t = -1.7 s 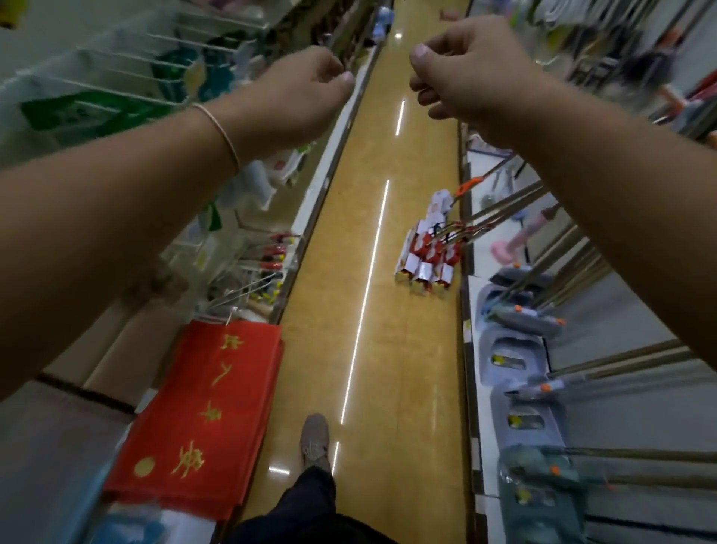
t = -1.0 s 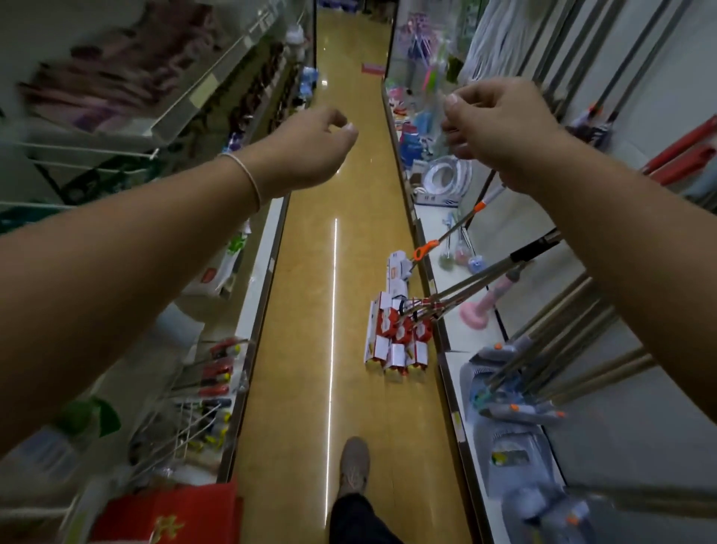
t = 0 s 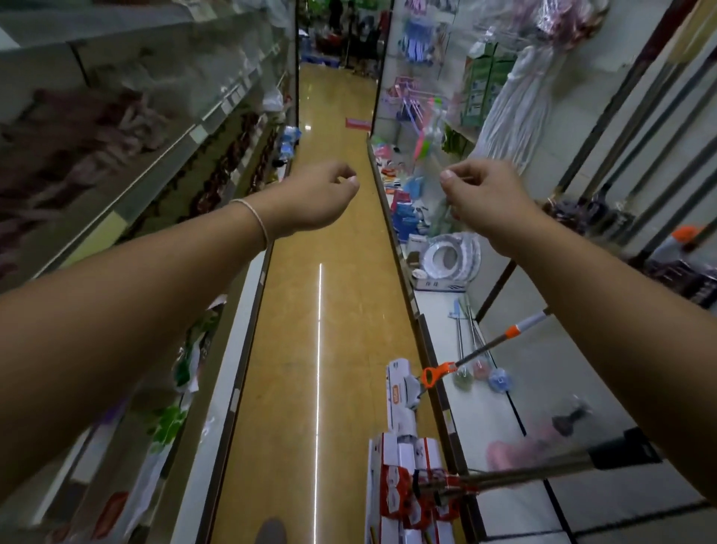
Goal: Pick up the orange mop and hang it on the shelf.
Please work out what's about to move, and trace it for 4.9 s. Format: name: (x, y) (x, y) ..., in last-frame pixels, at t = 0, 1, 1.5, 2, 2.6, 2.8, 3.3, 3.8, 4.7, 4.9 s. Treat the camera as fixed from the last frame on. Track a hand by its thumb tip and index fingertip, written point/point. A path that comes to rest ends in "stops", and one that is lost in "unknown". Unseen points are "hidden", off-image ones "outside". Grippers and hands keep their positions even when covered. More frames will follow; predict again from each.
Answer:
orange and white flat mop: (515, 329) (515, 329) (515, 329) (515, 329) (515, 330) (515, 328) (486, 318) (469, 314) (461, 262) (467, 256)
left hand: (360, 177)/(357, 173) (455, 107)/(456, 110) (521, 181)/(523, 185) (528, 245)/(533, 250) (526, 264)/(531, 269) (518, 267)/(524, 271) (517, 280)/(520, 285) (500, 276)/(504, 281) (494, 215)/(491, 229) (503, 206)/(502, 223)
right hand: (441, 171)/(433, 180) (500, 109)/(495, 112) (563, 183)/(557, 186) (553, 251)/(552, 255) (579, 283)/(593, 295) (587, 278)/(598, 288) (546, 257)/(546, 264) (515, 250)/(517, 256) (514, 191)/(519, 192) (532, 175)/(539, 177)

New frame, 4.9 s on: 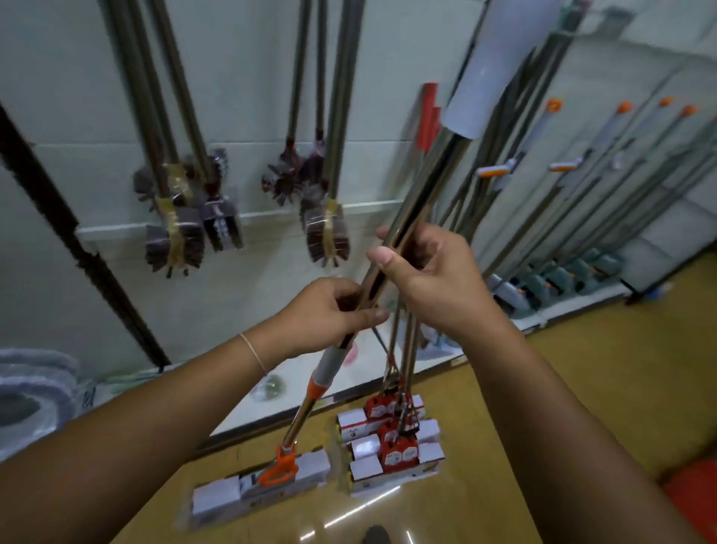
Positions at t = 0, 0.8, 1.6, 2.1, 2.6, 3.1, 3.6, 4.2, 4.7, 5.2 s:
orange and white flat mop: (322, 379) (659, 375) outside outside outside outside outside outside outside outside
left hand: (388, 312)/(363, 317) outside outside outside outside outside outside outside outside outside
right hand: (373, 249)/(373, 240) outside outside outside outside outside outside outside outside outside

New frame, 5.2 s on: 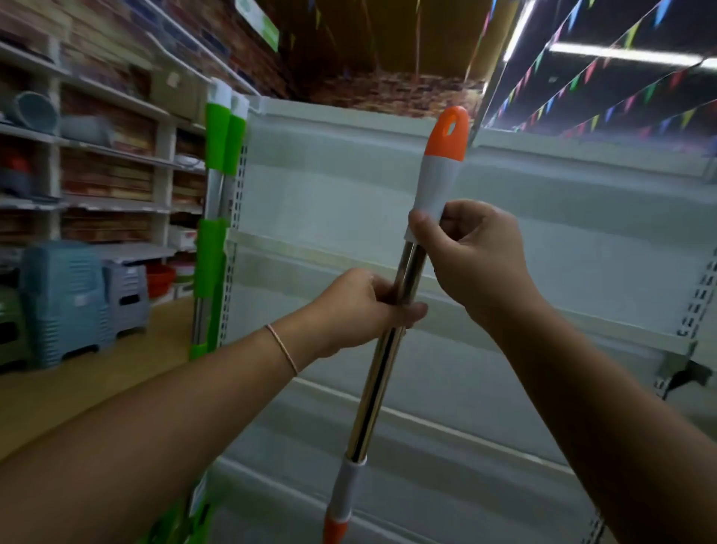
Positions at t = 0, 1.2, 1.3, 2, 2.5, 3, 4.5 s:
orange and white flat mop: (344, 494) (414, 388) (415, 387) (419, 352) (419, 369) (424, 380) (412, 408)
left hand: (425, 305)/(415, 316) (479, 248)/(462, 249) (479, 250)/(465, 251) (477, 240)/(462, 249) (472, 248)/(454, 264) (465, 240)/(447, 267) (500, 321)/(494, 318)
right hand: (415, 210)/(414, 231) (466, 138)/(467, 151) (468, 139)/(471, 152) (470, 146)/(468, 155) (458, 176)/(456, 190) (455, 185)/(451, 203) (540, 302)/(542, 332)

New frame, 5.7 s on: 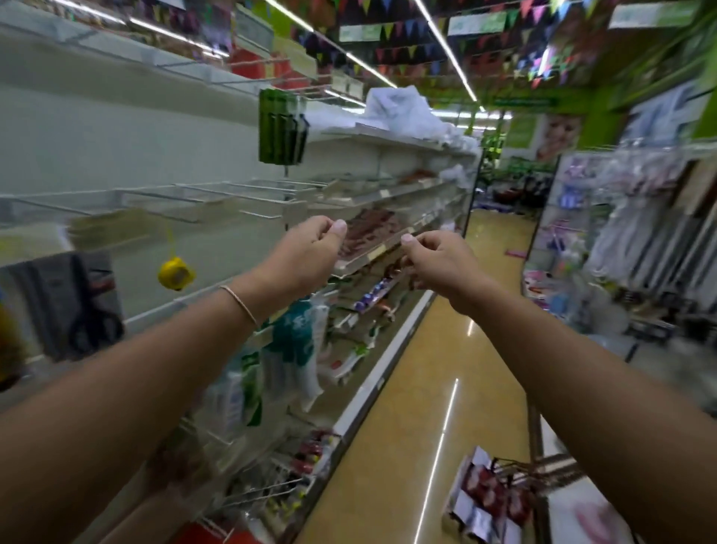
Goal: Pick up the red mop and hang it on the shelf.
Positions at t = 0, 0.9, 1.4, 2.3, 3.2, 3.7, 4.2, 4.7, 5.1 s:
red-handled sponge mop: (566, 477) (566, 477) (566, 477) (566, 477) (566, 477) (566, 477) (566, 477) (641, 484) (612, 463)
left hand: (345, 218)/(345, 241) (429, 224)/(428, 237) (459, 221)/(459, 228) (529, 240)/(529, 243) (587, 289)/(596, 291) (607, 347)/(617, 353) (616, 379)/(627, 385) (618, 381)/(629, 388) (617, 379)/(624, 385)
right hand: (403, 233)/(411, 262) (475, 234)/(473, 247) (487, 231)/(485, 243) (566, 246)/(563, 255) (633, 296)/(624, 304) (642, 362)/(628, 360) (680, 402)/(697, 423) (681, 403)/(679, 412) (646, 380)/(645, 383)

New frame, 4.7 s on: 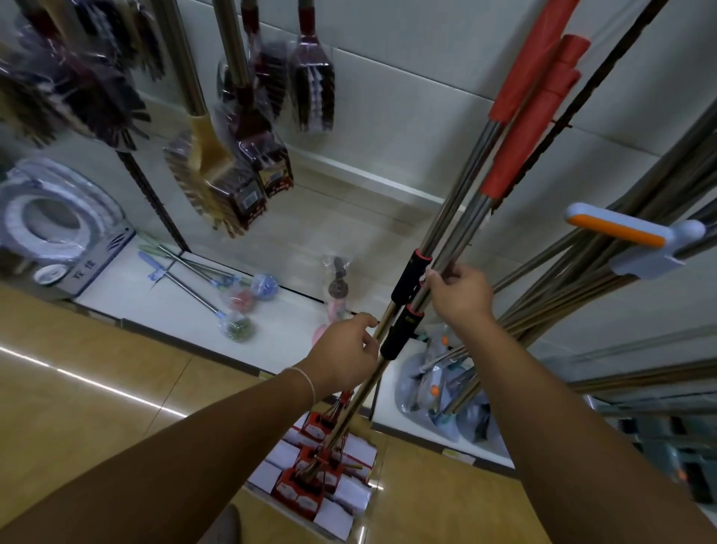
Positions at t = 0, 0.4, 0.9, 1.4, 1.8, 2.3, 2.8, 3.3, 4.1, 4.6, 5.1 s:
red-handled sponge mop: (401, 333) (388, 365) (376, 439) (344, 510) outside outside hidden hidden hidden hidden hidden
left hand: (373, 336)/(377, 318) (391, 350)/(388, 334) (407, 416)/(406, 401) (375, 514)/(379, 521) outside unknown
right hand: (429, 268)/(434, 279) (414, 303)/(421, 312) (404, 390)/(416, 390) (372, 491)/(381, 486) outside unknown

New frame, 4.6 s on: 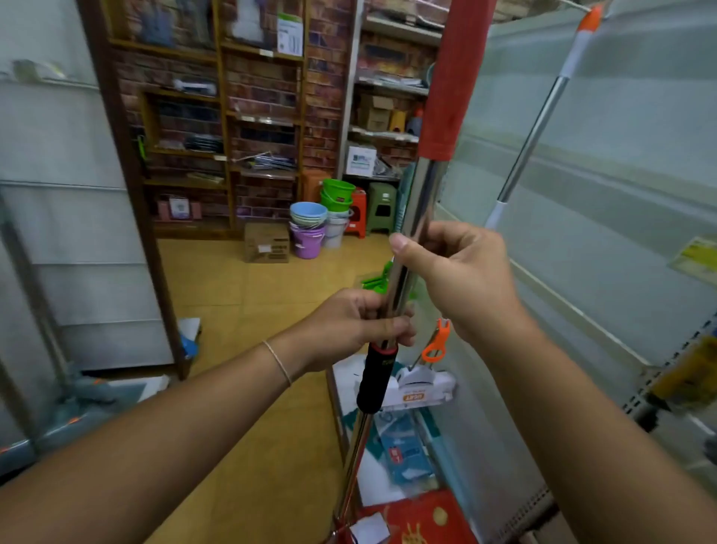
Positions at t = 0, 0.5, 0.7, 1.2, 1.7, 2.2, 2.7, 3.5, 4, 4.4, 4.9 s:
red-handled sponge mop: (375, 379) (404, 306) (410, 294) (446, 290) (492, 272) (502, 228) (506, 220) (559, 241) (607, 253) (627, 257) (636, 262)
left hand: (406, 322)/(412, 316) (445, 249)/(448, 246) (462, 250)/(462, 248) (536, 210)/(541, 206) (598, 166)/(603, 179) (651, 119)/(648, 126) (668, 111)/(662, 113) outside/(713, 139) outside outside outside
right hand: (392, 232)/(397, 245) (440, 173)/(441, 176) (468, 138)/(464, 148) (536, 125)/(545, 130) (600, 82)/(608, 83) (658, 21)/(649, 21) (688, 16)/(699, 16) outside outside outside outside

